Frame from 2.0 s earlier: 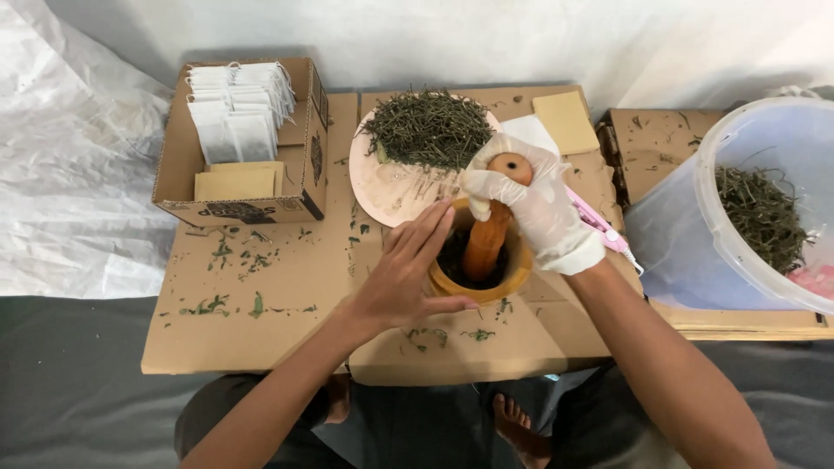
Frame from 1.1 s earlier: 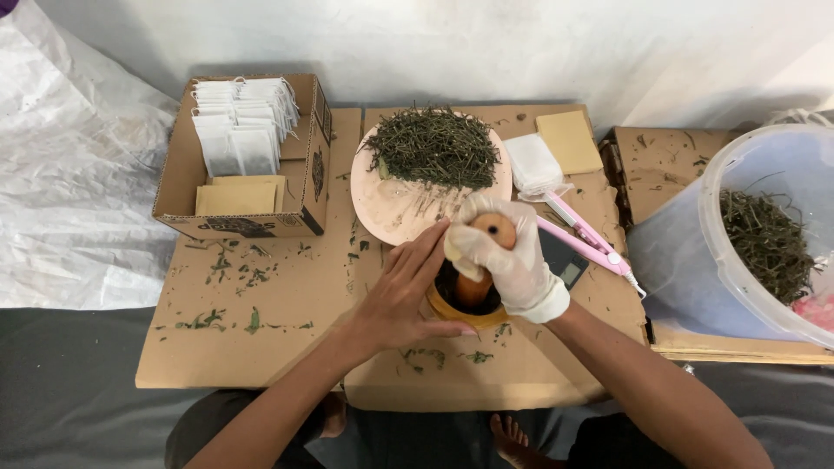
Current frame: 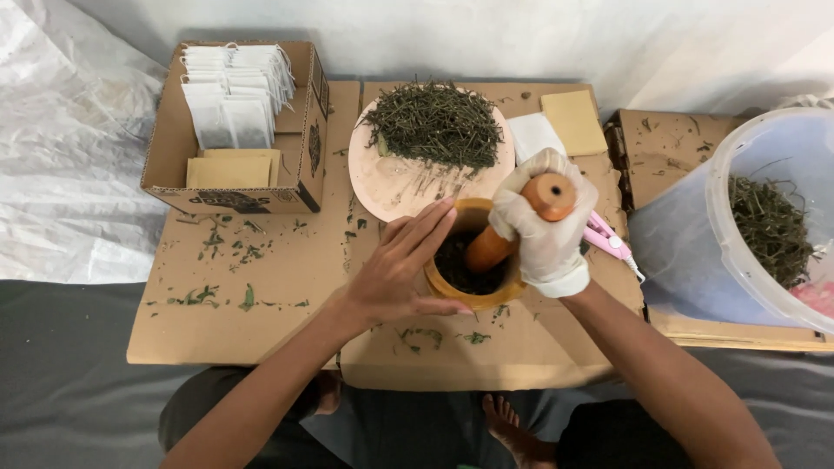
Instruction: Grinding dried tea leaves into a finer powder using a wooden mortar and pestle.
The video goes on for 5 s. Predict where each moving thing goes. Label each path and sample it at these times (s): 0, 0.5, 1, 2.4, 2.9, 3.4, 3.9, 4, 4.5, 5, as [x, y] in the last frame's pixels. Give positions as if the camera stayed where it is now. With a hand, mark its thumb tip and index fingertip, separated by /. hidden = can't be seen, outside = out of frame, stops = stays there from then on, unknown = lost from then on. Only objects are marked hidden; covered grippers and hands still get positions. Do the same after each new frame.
wooden pestle: [513, 229] [494, 249] [489, 240] [495, 234] [502, 226] [510, 242] [508, 230] [523, 238] [503, 242] [502, 230]
right hand: [488, 189]/[502, 192] [442, 258]/[452, 224] [450, 227]/[461, 212] [472, 189]/[491, 189] [479, 176]/[491, 177] [480, 204]/[492, 199] [507, 181]/[519, 186] [494, 204]/[509, 206] [478, 212]/[495, 202] [480, 194]/[494, 198]

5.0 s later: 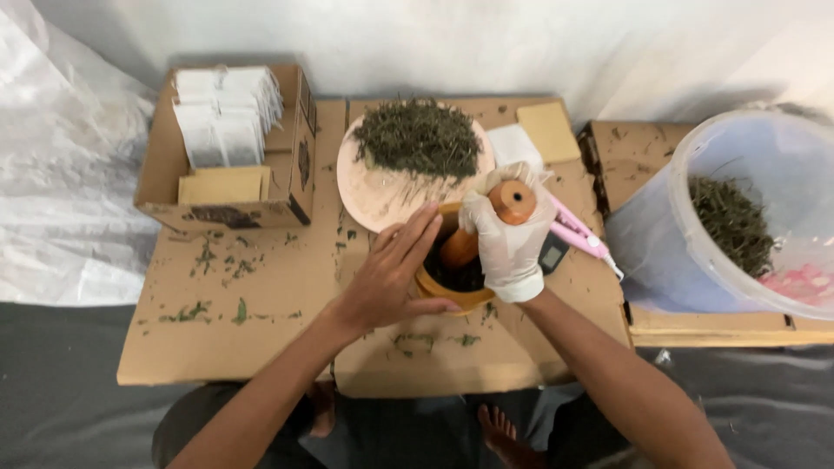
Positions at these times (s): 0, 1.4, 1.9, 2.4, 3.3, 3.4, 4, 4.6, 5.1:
wooden pestle: [483, 228] [484, 243] [476, 243] [462, 231] [464, 239] [467, 260] [489, 252] [495, 243] [482, 246]
right hand: [461, 196]/[475, 198] [462, 206]/[479, 204] [440, 212]/[457, 213] [426, 195]/[435, 192] [415, 207]/[434, 209] [419, 238]/[435, 238] [451, 214]/[474, 222] [454, 209]/[474, 214] [447, 212]/[467, 216]

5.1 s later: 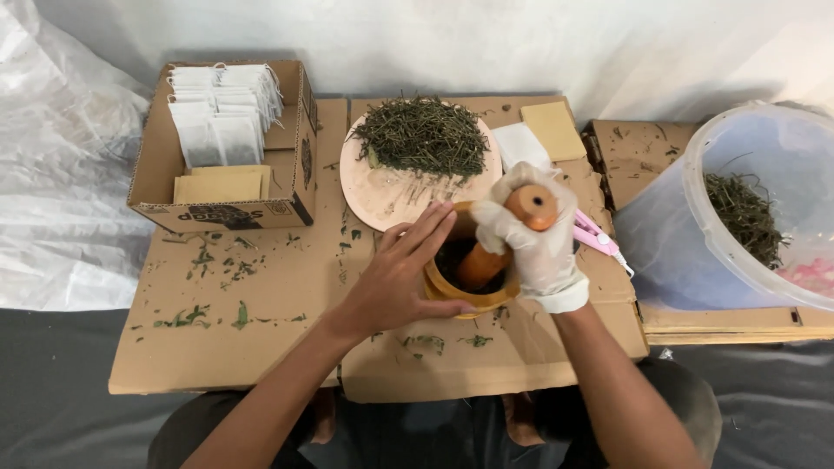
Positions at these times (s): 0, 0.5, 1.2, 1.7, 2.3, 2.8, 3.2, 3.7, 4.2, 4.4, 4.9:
wooden pestle: [503, 241] [510, 232] [511, 223] [496, 234] [501, 222] [492, 229] [525, 238] [506, 221] [488, 214] [489, 225] [498, 219]
right hand: [465, 207]/[486, 210] [495, 186]/[507, 194] [462, 193]/[482, 191] [458, 190]/[479, 198] [505, 149]/[515, 170] [434, 191]/[461, 194] [512, 188]/[525, 207] [509, 157]/[518, 176] [460, 160]/[476, 156] [484, 161]/[489, 176] [490, 155]/[482, 184]

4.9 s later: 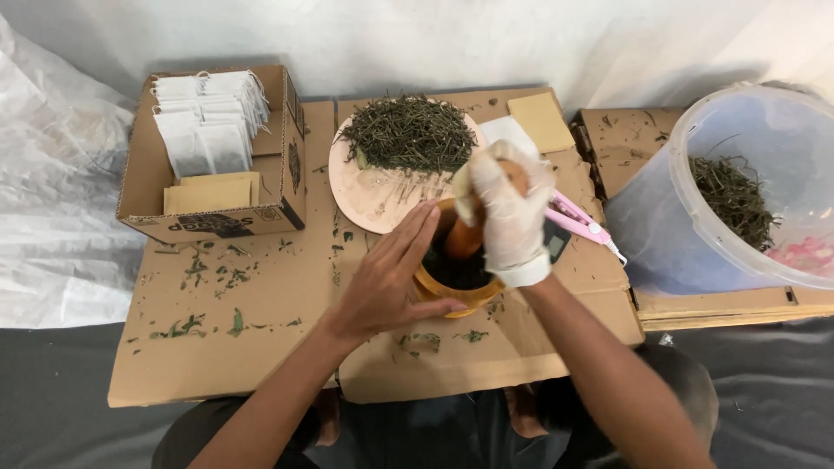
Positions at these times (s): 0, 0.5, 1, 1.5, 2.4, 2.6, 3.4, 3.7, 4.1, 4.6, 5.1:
wooden pestle: [482, 214] [493, 225] [493, 238] [470, 255] [495, 236] [483, 230] [493, 223] [480, 213] [495, 225] [485, 234] [476, 233]
right hand: [471, 151]/[465, 180] [486, 172]/[472, 202] [489, 196]/[475, 219] [448, 218]/[444, 243] [486, 176]/[471, 211] [459, 177]/[449, 213] [483, 167]/[466, 198] [512, 130]/[482, 162] [501, 167]/[475, 197] [470, 182]/[463, 210] [477, 163]/[468, 205]

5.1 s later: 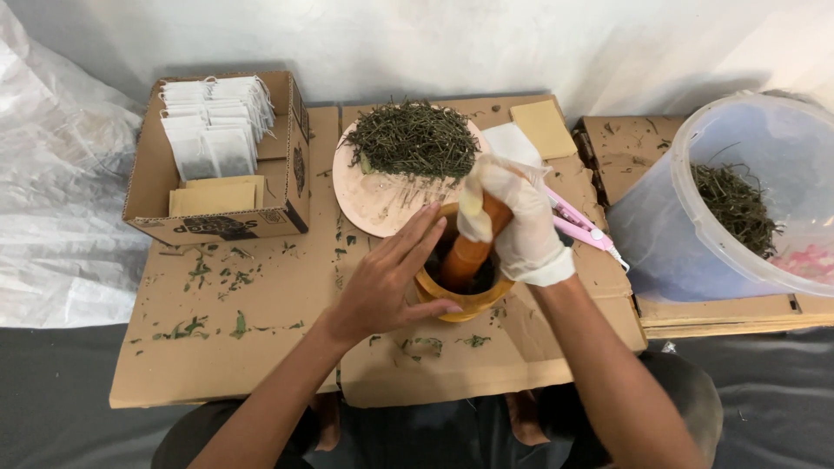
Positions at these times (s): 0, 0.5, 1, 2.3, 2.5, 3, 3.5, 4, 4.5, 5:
wooden pestle: [478, 236] [477, 225] [489, 212] [471, 235] [460, 220] [486, 227] [495, 242] [500, 234] [450, 230] [487, 244]
right hand: [480, 167]/[471, 208] [482, 153]/[466, 195] [511, 139]/[478, 175] [442, 208]/[442, 241] [407, 196]/[406, 211] [524, 139]/[493, 189] [486, 173]/[467, 208] [486, 202]/[492, 229] [425, 174]/[428, 215] [498, 145]/[461, 242]

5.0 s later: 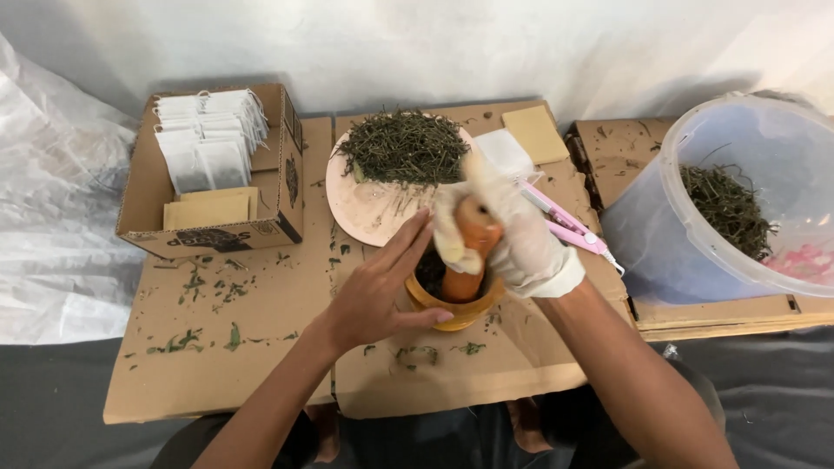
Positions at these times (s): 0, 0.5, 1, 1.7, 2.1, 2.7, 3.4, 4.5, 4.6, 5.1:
wooden pestle: [470, 250] [463, 238] [433, 259] [435, 247] [463, 245] [451, 250] [469, 241] [467, 237] [464, 245] [463, 229]
left hand: [454, 319]/[438, 227] [454, 316]/[437, 228] [450, 317]/[436, 254] [446, 323]/[435, 254] [453, 322]/[439, 239] [444, 321]/[434, 254] [451, 316]/[438, 233] stops
right hand: [478, 152]/[446, 249] [449, 166]/[445, 240] [399, 242]/[391, 273] [415, 200]/[402, 258] [429, 160]/[439, 231] [412, 215]/[407, 237] [464, 173]/[451, 230] [482, 141]/[455, 208] [446, 173]/[445, 241] [480, 127]/[456, 189]

